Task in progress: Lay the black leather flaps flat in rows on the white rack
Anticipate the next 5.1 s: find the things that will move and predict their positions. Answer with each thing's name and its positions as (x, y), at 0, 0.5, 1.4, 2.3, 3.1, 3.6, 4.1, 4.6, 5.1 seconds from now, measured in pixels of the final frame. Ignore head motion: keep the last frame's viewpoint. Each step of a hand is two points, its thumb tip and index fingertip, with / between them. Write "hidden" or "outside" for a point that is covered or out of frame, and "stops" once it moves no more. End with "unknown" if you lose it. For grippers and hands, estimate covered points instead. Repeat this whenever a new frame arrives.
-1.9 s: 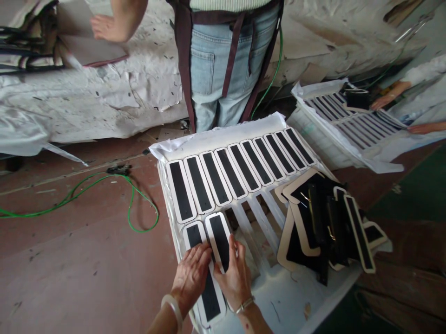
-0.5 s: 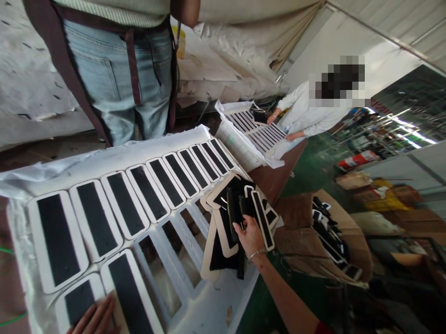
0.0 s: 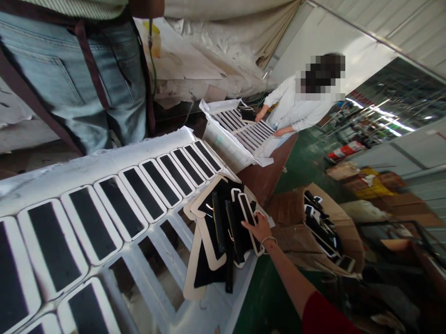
black leather flap with cream border: (249, 223) (248, 227) (132, 292) (119, 294) (132, 317) stops
black leather flap with cream border: (238, 221) (238, 221) (238, 221) (238, 221) (236, 221) (224, 233) (165, 268) (154, 264) (152, 266)
right hand: (243, 222)/(254, 215) (248, 229)/(258, 220) (135, 317)/(153, 280) (127, 315)/(138, 280) (232, 219)/(238, 219) (223, 237)/(237, 216) (170, 286)/(183, 258) (160, 289)/(168, 252) (158, 290)/(165, 252)

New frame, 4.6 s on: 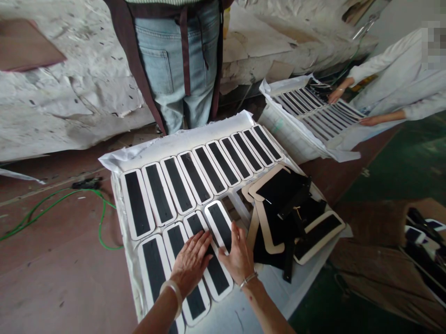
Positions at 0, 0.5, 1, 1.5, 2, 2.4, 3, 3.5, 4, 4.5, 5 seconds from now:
black leather flap with cream border: (222, 227) (219, 228) (220, 227) (229, 242) stops
bunch of black leather flaps: (270, 234) (270, 234) (270, 234) (270, 234) (270, 234) (270, 234) (174, 220) (155, 210) stops
black leather flap with cream border: (280, 190) (280, 190) (280, 190) (280, 190) (280, 190) (281, 187) (228, 168) (204, 175) stops
black leather flap with cream border: hidden hidden hidden hidden hidden hidden hidden (264, 197) (263, 196) (272, 193) (256, 209)
left hand: (210, 254)/(211, 236) (208, 250)/(214, 233) (209, 248)/(213, 234) (210, 249)/(215, 237) (215, 246)/(216, 231) (215, 248)/(214, 232) (213, 252)/(216, 241) (220, 250)/(217, 231) (215, 249)/(216, 231) (215, 249)/(216, 232) (225, 239)/(225, 225)
right hand: (225, 248)/(232, 222) (223, 248)/(229, 221) (221, 244)/(229, 222) (292, 243)/(280, 204) (291, 240)/(257, 224) (276, 225)/(260, 212) (203, 197)/(193, 172) (269, 190)/(259, 184) (265, 192)/(254, 181) (295, 195)/(289, 195) (257, 211)/(265, 197)

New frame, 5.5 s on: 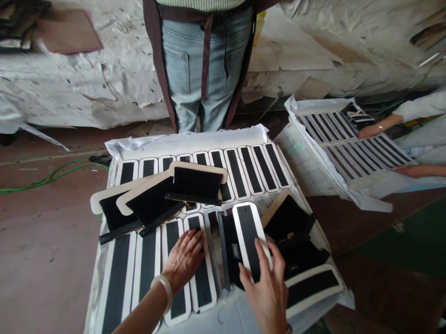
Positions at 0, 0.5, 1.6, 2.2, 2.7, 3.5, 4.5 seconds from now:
black leather flap with cream border: (245, 241) (226, 242) (217, 237) (223, 251) stops
black leather flap with cream border: (287, 219) (287, 219) (287, 219) (294, 219) (298, 216) (253, 240) (242, 242)
left hand: (201, 251)/(205, 238) (203, 250)/(208, 236) (206, 250)/(210, 235) (210, 254)/(216, 236) (215, 259)/(214, 235) (221, 259)/(224, 240) (229, 247)/(232, 235)
right hand: (247, 261)/(258, 240) (223, 264)/(232, 244) (216, 255)/(221, 236) (272, 211)/(289, 210) (293, 216)/(287, 208) (267, 251)/(262, 236) (251, 242)/(245, 228)

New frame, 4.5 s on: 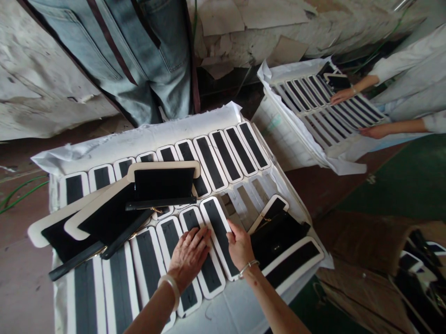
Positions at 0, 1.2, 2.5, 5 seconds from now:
black leather flap with cream border: (276, 227) (274, 229) (249, 227) (132, 251)
left hand: (207, 246)/(211, 232) (203, 245)/(211, 230) (214, 248)/(213, 228) (221, 243)/(218, 223)
right hand: (232, 234)/(225, 220) (274, 223)/(265, 208) (292, 241)/(293, 236) (300, 257)/(301, 258)

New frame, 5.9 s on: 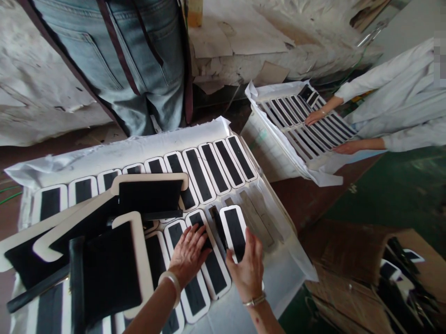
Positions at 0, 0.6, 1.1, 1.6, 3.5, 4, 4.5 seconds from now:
black leather flap with cream border: (108, 272) (108, 272) (108, 272) (108, 272) (120, 282) (214, 248) (206, 241)
black leather flap with cream border: (233, 234) (221, 228) (219, 226) (222, 229) (230, 246) stops
left hand: (209, 248)/(208, 234) (210, 242)/(214, 227) (209, 240)/(213, 227) (207, 241)/(213, 227) (222, 252)/(219, 228) unknown
right hand: (234, 249)/(247, 229) (224, 244)/(231, 221) (223, 239)/(227, 220) (230, 242)/(231, 225) (123, 277)/(120, 276) (225, 241)/(223, 242) (233, 238)/(222, 240)

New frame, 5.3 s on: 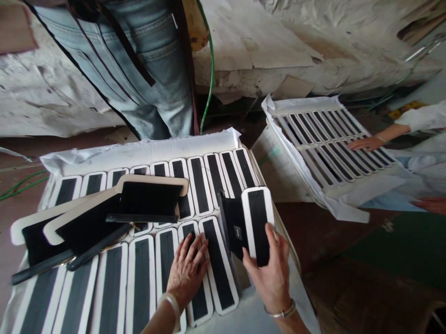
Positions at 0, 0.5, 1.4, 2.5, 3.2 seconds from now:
black leather flap with cream border: (251, 225) (246, 244) (237, 240) (239, 248) (240, 239)
left hand: (203, 259)/(208, 241) (206, 254)/(212, 240) (220, 246)/(226, 232) (221, 248)/(226, 231) (223, 249)/(225, 231)
right hand: (250, 247)/(267, 225) (242, 267)/(256, 247) (231, 258)/(241, 237) (245, 254)/(244, 237) (244, 254)/(241, 239)

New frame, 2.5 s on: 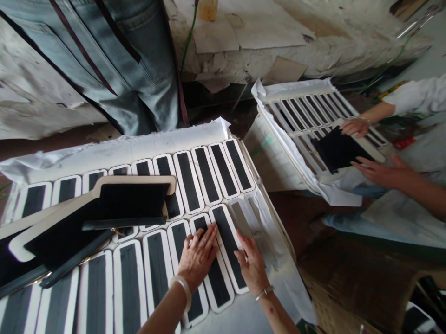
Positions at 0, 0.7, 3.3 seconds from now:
black leather flap with cream border: (131, 202) (131, 202) (267, 253)
left hand: (213, 245)/(217, 228) (215, 246)/(217, 227) (240, 254)/(225, 235)
right hand: (239, 249)/(237, 232) (238, 249)/(235, 233) (277, 259)/(292, 235)

